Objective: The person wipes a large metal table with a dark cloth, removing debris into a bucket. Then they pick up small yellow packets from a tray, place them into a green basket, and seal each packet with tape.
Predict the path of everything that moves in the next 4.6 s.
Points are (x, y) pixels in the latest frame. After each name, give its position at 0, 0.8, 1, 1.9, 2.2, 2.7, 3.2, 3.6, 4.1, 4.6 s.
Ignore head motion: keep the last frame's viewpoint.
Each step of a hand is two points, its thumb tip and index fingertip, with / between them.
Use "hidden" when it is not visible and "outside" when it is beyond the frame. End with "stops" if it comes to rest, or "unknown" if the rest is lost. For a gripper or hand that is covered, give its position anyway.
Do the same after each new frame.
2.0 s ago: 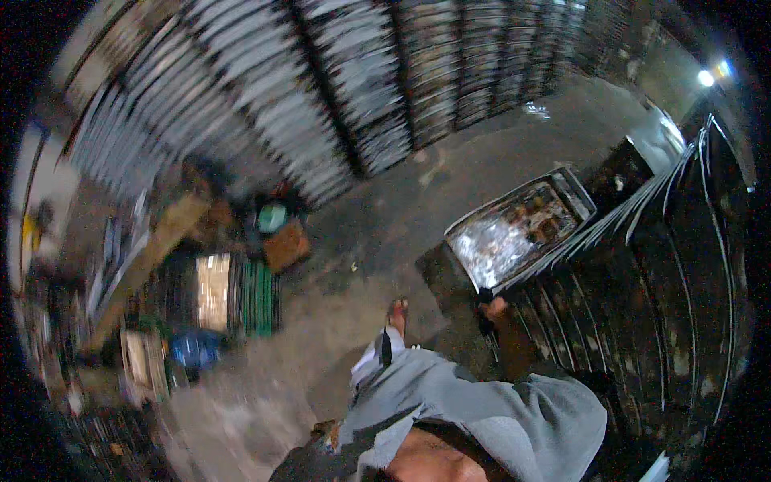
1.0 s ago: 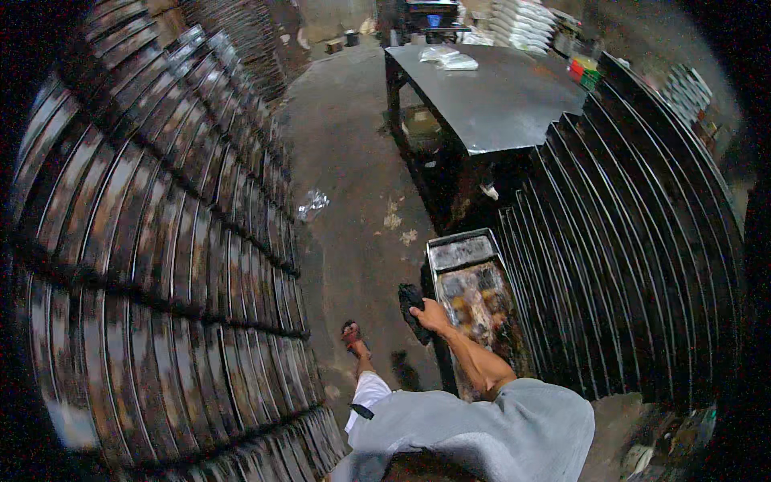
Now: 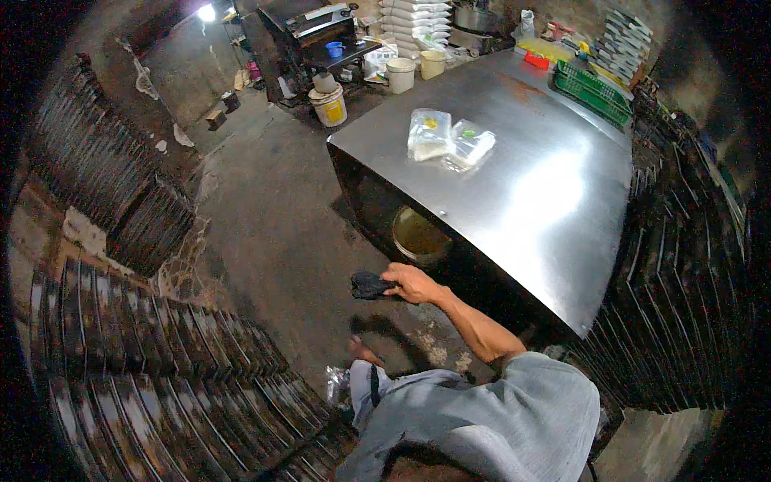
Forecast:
dark wiping cloth: (371, 286) (388, 118) (379, 101) (455, 98) (493, 82) (475, 131) (516, 111) (549, 201) (546, 118) (538, 112)
left hand: (346, 408)/(347, 414) (258, 157)/(259, 160) (266, 174)/(266, 179) (394, 70)/(396, 71) (438, 71)/(442, 74) (468, 60)/(469, 65) (479, 61)/(480, 64) (485, 65)/(486, 64) (474, 60)/(476, 62) (475, 60)/(481, 59)
right hand: (388, 293)/(386, 280) (385, 116)/(390, 119) (373, 101)/(379, 105) (449, 96)/(453, 99) (494, 82)/(498, 86) (470, 127)/(469, 133) (513, 107)/(512, 114) (546, 198)/(551, 206) (541, 119)/(550, 120) (535, 109)/(539, 116)

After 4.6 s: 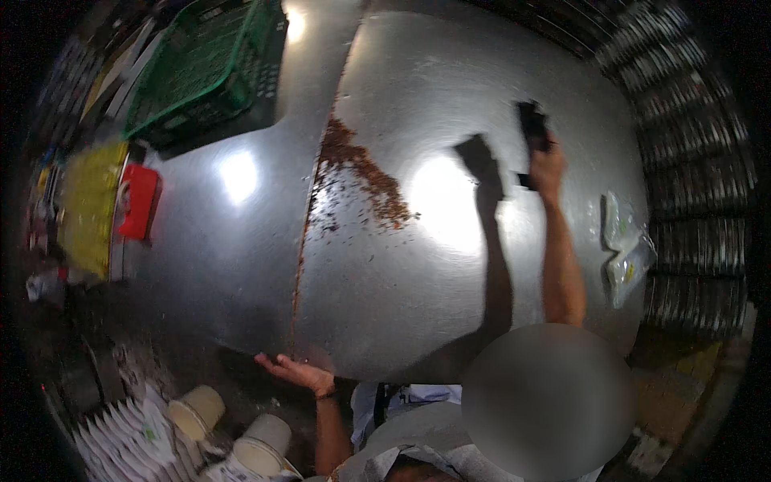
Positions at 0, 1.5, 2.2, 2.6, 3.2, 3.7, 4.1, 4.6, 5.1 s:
dark wiping cloth: (532, 136) (358, 79) (346, 163) (378, 195) (288, 191) (271, 261) (348, 121) (359, 108) (415, 176)
left hand: (301, 365)/(265, 354) (283, 358)/(262, 359) unknown
right hand: (530, 142)/(532, 135) (368, 98)/(358, 83) (382, 175)/(352, 156) (395, 208)/(388, 181) (306, 180)/(280, 172) (284, 240)/(257, 250) (350, 128)/(345, 123) (360, 131)/(371, 115) (263, 265)/(276, 248)

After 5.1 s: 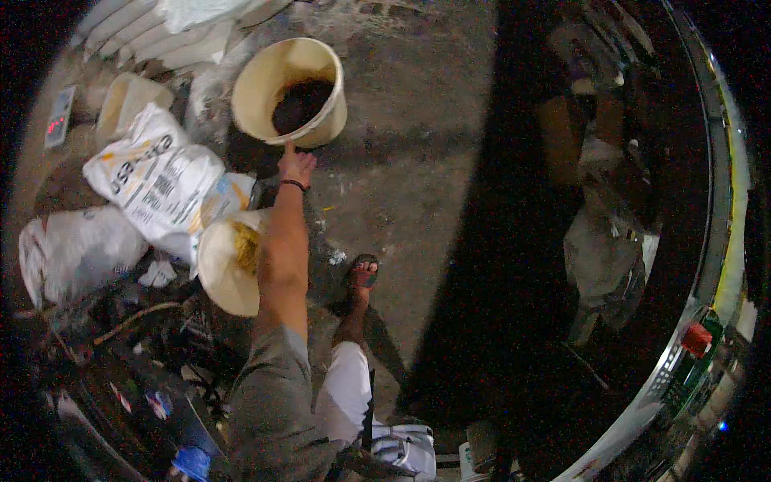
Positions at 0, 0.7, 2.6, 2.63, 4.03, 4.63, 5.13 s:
dark wiping cloth: (598, 478) outside (587, 446) (587, 445) (622, 436) (549, 457) (616, 440)
cream bucket of dark debris: (290, 94) (370, 172) (471, 426) stops
left hand: (287, 140)/(297, 148) (356, 214)/(342, 204) (410, 434)/(406, 420) (408, 434)/(404, 420) (337, 438)/(329, 429) (368, 443)/(361, 432) (323, 449)/(318, 439)
right hand: (604, 435)/(604, 430) outside (586, 453)/(598, 442) (586, 452)/(597, 442) (618, 437)/(620, 432) (543, 458)/(560, 453) (613, 445)/(620, 437)

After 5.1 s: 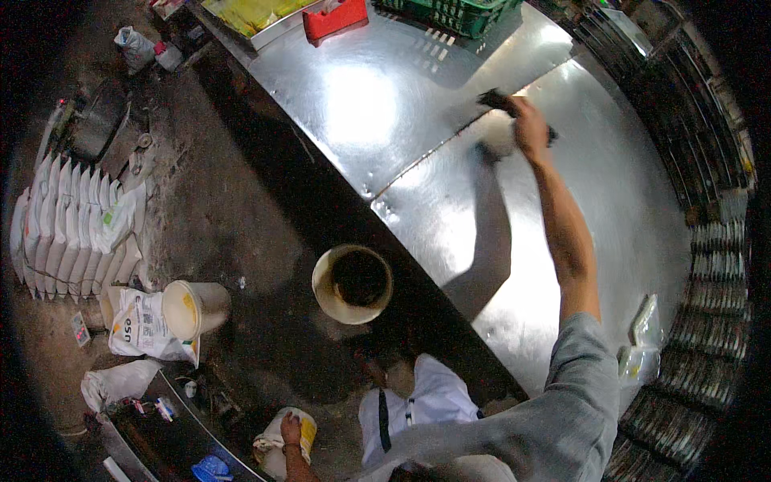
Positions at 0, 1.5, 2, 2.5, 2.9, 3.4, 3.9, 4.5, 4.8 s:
dark wiping cloth: (506, 108) (541, 94) (550, 103) (483, 132) (483, 136) (366, 219) (392, 212) (524, 238) (369, 237)
left hand: (299, 415)/(294, 407) (414, 290)/(394, 284) (417, 286)/(398, 274) (410, 293)/(386, 275) (356, 349)/(330, 335) (315, 384)/(295, 370) (318, 410)/(305, 403) (309, 396)/(302, 392) (279, 370)/(275, 371)
right hand: (514, 113)/(502, 101) (544, 89)/(541, 82) (546, 89)/(546, 86) (487, 135)/(490, 112) (480, 139)/(473, 126) (388, 217)/(370, 207) (386, 219)/(385, 213) (517, 251)/(523, 240) (411, 244)/(403, 214)

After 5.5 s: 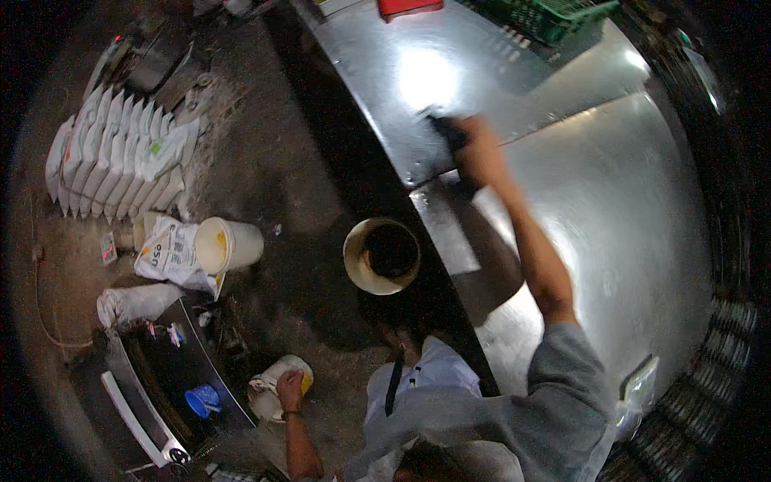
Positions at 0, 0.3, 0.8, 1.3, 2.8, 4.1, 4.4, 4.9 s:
dark wiping cloth: (452, 142) (529, 116) (459, 91) (402, 103) (463, 119) (566, 191) (524, 414) hidden
left hand: (302, 374)/(299, 380) (308, 407)/(313, 415) (293, 396)/(293, 400) (263, 344)/(265, 347) (251, 111)/(254, 111) (297, 113)/(297, 111) (287, 95)/(286, 93) (337, 150)/(343, 146)
right hand: (466, 143)/(453, 122) (523, 125)/(520, 107) (468, 110)/(458, 84) (415, 115)/(399, 100) (439, 125)/(453, 116) (560, 212)/(567, 197) (525, 402)/(529, 409) (578, 270)/(602, 274)

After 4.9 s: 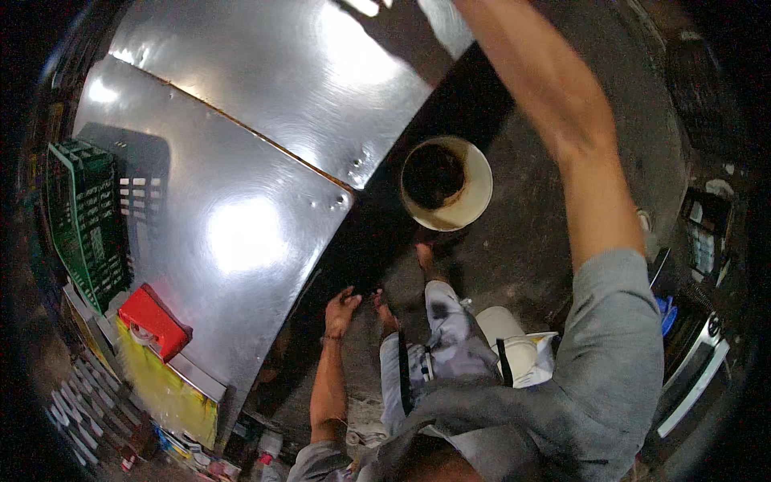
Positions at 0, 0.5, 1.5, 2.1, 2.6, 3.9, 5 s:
cream bucket of dark debris: (446, 183) (440, 182) (289, 200) stops
white bucket of yellow lumps: (506, 340) (506, 340) (506, 340) (506, 340) (506, 340) (272, 270) (257, 373)
left hand: (360, 297)/(352, 291) (417, 217)/(418, 224) (301, 341)/(301, 338) (251, 319)/(251, 315) (394, 316)/(396, 311) (279, 330)/(284, 330) (363, 400)/(351, 379)
right hand: outside (475, 208)/(480, 205) (464, 296)/(470, 286) (448, 423)/(456, 418) (452, 396)/(449, 391) (309, 277)/(304, 275) (362, 399)/(343, 386)

